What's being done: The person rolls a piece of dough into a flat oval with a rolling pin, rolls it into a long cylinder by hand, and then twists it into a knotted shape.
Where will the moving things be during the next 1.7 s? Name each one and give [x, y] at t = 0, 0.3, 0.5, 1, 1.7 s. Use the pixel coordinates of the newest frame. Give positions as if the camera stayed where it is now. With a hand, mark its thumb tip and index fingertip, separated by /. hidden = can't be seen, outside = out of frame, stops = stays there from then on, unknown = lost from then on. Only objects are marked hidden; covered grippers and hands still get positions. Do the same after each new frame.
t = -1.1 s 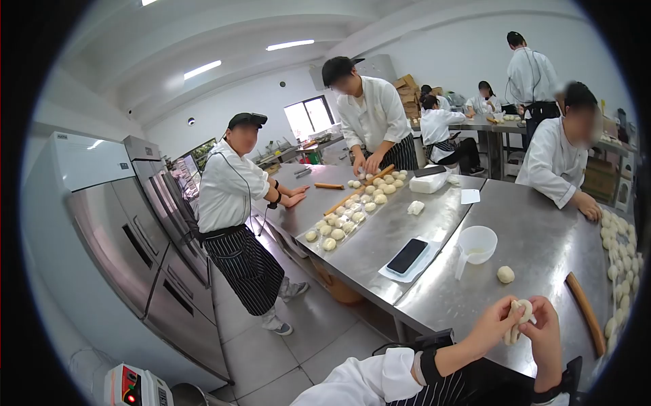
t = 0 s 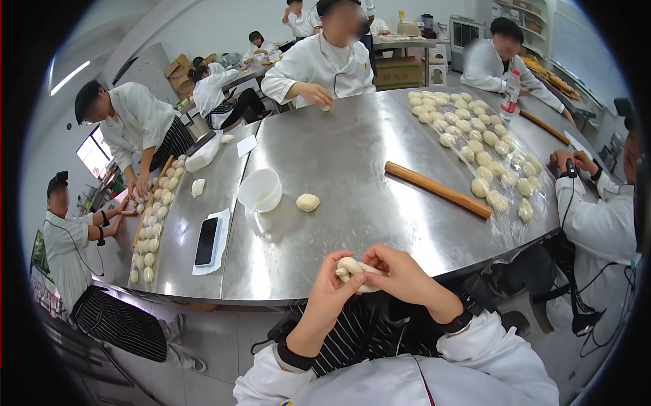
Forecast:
knotted dough strand: [355, 272] [353, 278] [355, 283] [359, 282] [357, 291]
left hand: [358, 271]/[353, 259] [356, 274]/[350, 264] [356, 277]/[350, 267] [354, 295]/[352, 272] [347, 284]/[366, 279]
right hand: [360, 278]/[362, 261] [369, 278]/[365, 276] [365, 292]/[362, 303] [385, 285]/[370, 272] [395, 258]/[376, 252]

